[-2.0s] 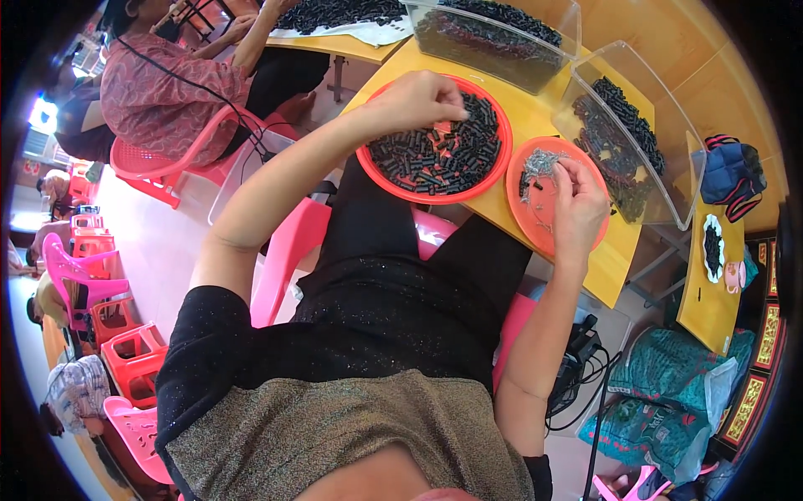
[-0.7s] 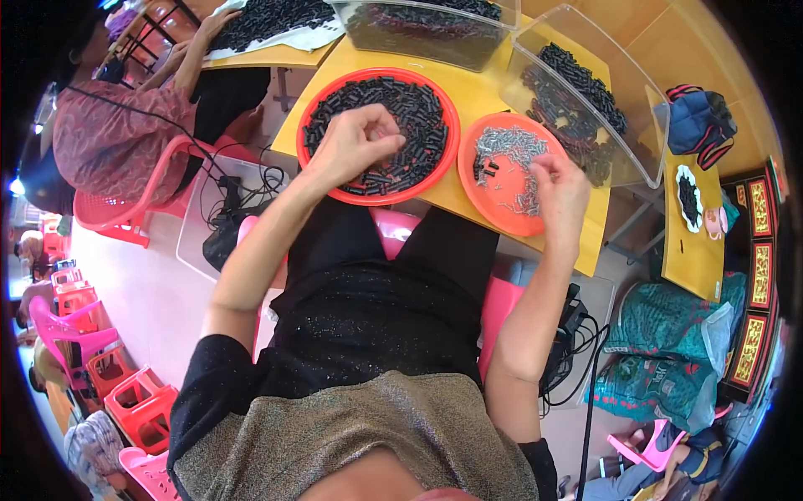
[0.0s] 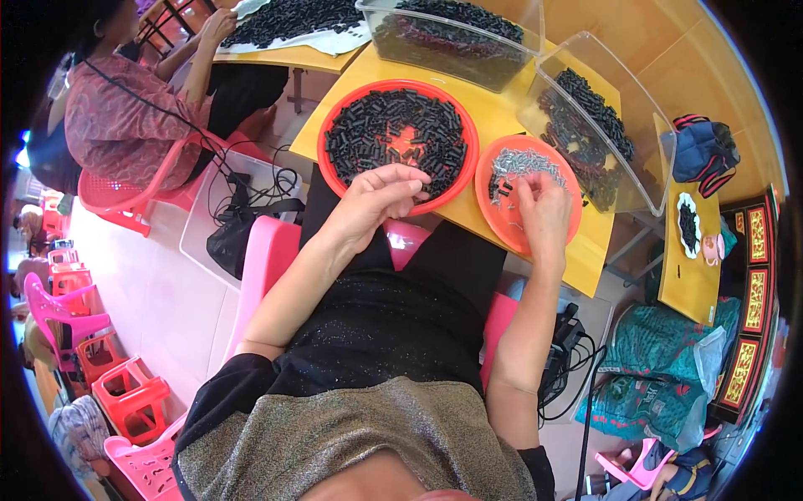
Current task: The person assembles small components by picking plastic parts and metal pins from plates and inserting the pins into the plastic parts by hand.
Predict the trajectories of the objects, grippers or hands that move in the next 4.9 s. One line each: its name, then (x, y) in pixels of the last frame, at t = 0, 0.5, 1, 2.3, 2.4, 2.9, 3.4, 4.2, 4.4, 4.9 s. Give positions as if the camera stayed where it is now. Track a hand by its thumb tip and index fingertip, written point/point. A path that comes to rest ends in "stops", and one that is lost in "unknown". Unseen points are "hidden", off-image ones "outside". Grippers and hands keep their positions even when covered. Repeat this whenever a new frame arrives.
small black plastic part: (424, 187) (429, 189) (426, 189) (430, 187) (427, 189) (423, 189) (400, 193) (406, 186) stops
left hand: (418, 194)/(425, 190) (420, 198)/(428, 192) (417, 196)/(423, 189) (415, 191)/(432, 187) (412, 191)/(429, 188) (414, 191)/(425, 188) (404, 191)/(415, 184) (395, 189)/(409, 174) stops
right hand: (526, 194)/(530, 194) (445, 206)/(447, 186) (441, 208)/(442, 187) (514, 201)/(516, 197) (514, 200)/(517, 197) (467, 201)/(467, 189) (409, 210)/(406, 196) (413, 211)/(424, 181) stops

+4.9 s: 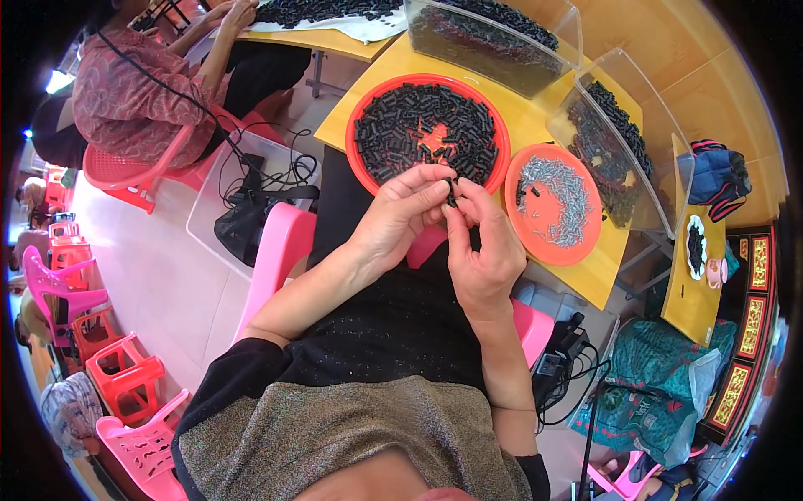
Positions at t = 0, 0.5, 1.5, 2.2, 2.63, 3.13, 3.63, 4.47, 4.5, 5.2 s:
left hand: (441, 193)/(450, 181) (439, 192)/(451, 184) (442, 195)/(451, 188) (448, 200)/(456, 195) (446, 200)/(452, 192) (444, 194)/(448, 185) (427, 185)/(440, 180) (448, 201)/(456, 202) (449, 201)/(456, 203) (432, 184)/(447, 183)
right hand: (456, 214)/(470, 191) (456, 220)/(473, 195) (457, 221)/(474, 193) (455, 230)/(471, 223) (457, 227)/(465, 221) (453, 219)/(459, 207) (455, 219)/(455, 200) (467, 217)/(469, 195) (467, 217)/(469, 195) (462, 219)/(472, 208)

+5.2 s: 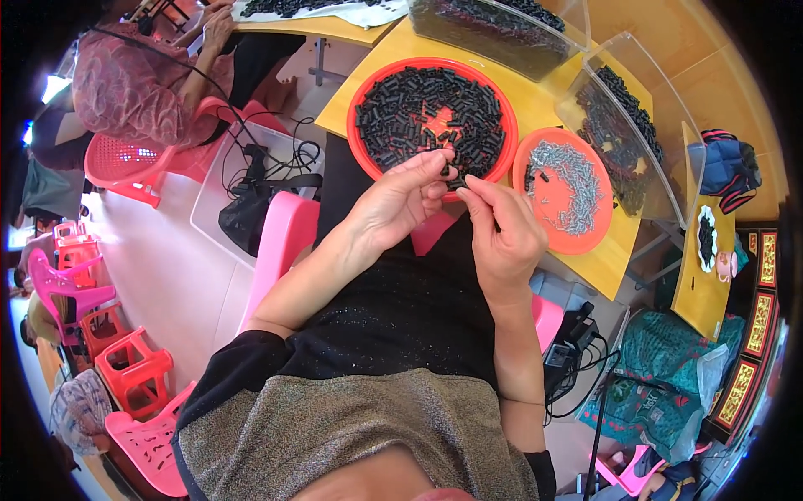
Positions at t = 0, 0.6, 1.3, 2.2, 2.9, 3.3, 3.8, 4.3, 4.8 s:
small black plastic part: (454, 182) (450, 179) (451, 178) (453, 180) (459, 185) (458, 183) (420, 231) hidden hidden
left hand: (436, 167)/(452, 167) (438, 171)/(448, 170) (441, 178)/(446, 169) (443, 184)/(451, 170) (451, 186)/(462, 164) (457, 192)/(468, 207) (427, 233)/(421, 247) (419, 272)/(413, 281) (438, 277)/(428, 274)
right hand: (468, 204)/(477, 192) (457, 205)/(466, 193) (457, 211)/(461, 200) (458, 208)/(466, 201) (456, 218)/(473, 182) (450, 219)/(468, 187) (410, 244)/(438, 235) (399, 279)/(420, 277) (398, 297)/(409, 286)

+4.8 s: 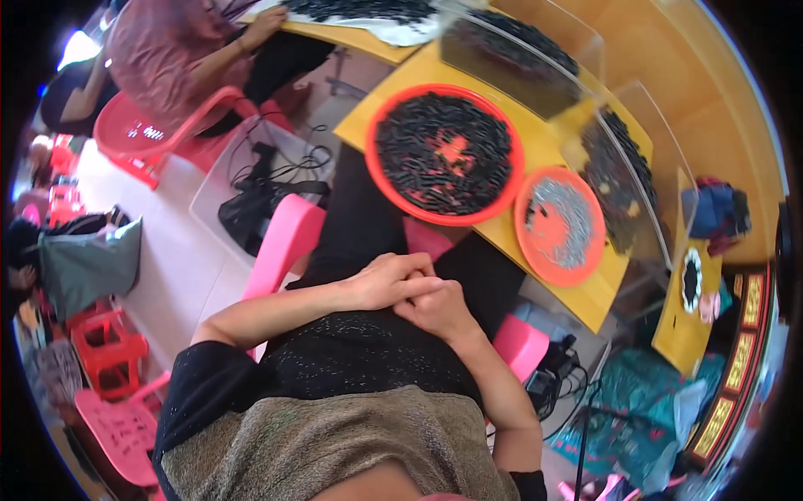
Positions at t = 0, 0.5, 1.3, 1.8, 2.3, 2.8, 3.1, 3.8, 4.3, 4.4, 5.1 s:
tiny silver metal pin: hidden hidden hidden hidden hidden hidden hidden (511, 221) (474, 226) (474, 225) hidden
left hand: (438, 295)/(427, 292) (434, 287)/(437, 287) (427, 265)/(434, 285) (429, 267)/(429, 276) (460, 216)/(470, 204) (473, 217)/(481, 214) (467, 220)/(479, 218) (462, 222)/(477, 218) (460, 223)/(469, 215) (461, 225)/(470, 217) (460, 217)/(473, 219)
right hand: (396, 312)/(407, 302) (404, 303)/(415, 297) (518, 164)/(523, 161) (469, 160)/(474, 155) (468, 223)/(470, 205) (565, 221)/(565, 218) (558, 223)/(559, 218) (520, 240)/(527, 237) (481, 242)/(491, 236) (480, 242)/(491, 237) (547, 217)/(548, 215)

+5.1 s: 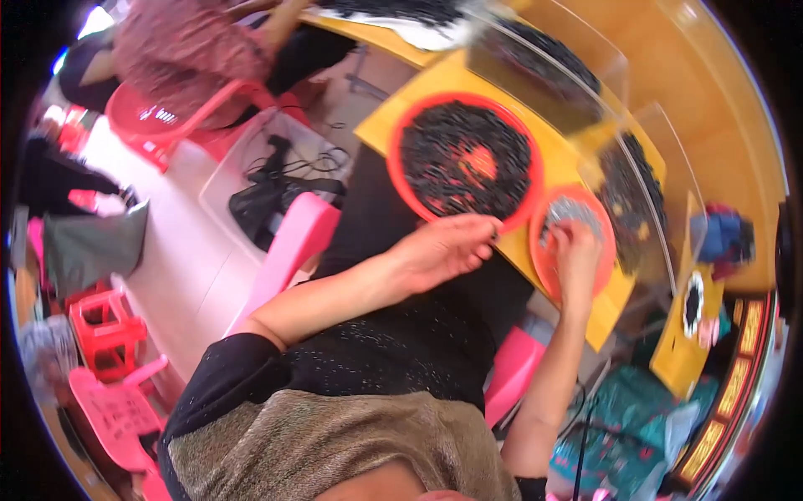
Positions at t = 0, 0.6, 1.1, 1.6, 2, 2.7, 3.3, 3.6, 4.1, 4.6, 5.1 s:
left hand: (484, 234)/(497, 236) (479, 228)/(493, 229) (477, 222)/(493, 222) (478, 230)/(488, 227) (482, 237)/(488, 234) (480, 235)/(487, 240) (482, 248)/(489, 258) (482, 252)/(483, 264) (461, 281)/(449, 287) (425, 310)/(412, 310) (444, 313)/(434, 298)
right hand: (565, 240)/(566, 237) (546, 247)/(543, 237) (487, 254)/(498, 247) (488, 259)/(499, 257) (489, 261)/(499, 262) (483, 260)/(494, 260) (475, 274)/(495, 246) (472, 273)/(495, 250) (450, 289)/(471, 277) (414, 310)/(430, 304) (409, 319)/(419, 302)

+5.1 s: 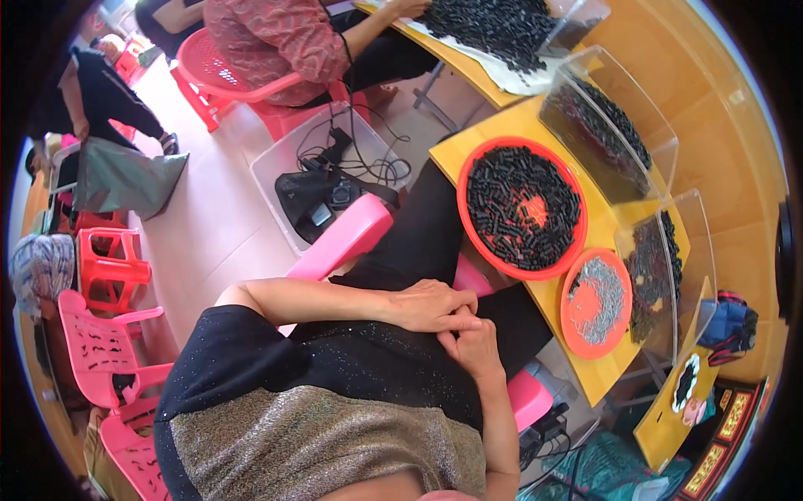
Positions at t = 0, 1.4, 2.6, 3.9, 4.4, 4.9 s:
small black plastic part: hidden hidden (515, 245) (539, 263) (539, 276) (545, 282)
left hand: (476, 337)/(467, 321) (474, 298)/(476, 307) (489, 266)/(497, 259) (532, 267)/(543, 262) (532, 275)/(538, 276) (540, 281)/(544, 283)
right hand: (440, 335)/(453, 321) (663, 328)/(666, 320) (520, 262)/(529, 257) (588, 320)/(592, 317) (597, 320)/(601, 321) (585, 315)/(589, 318)

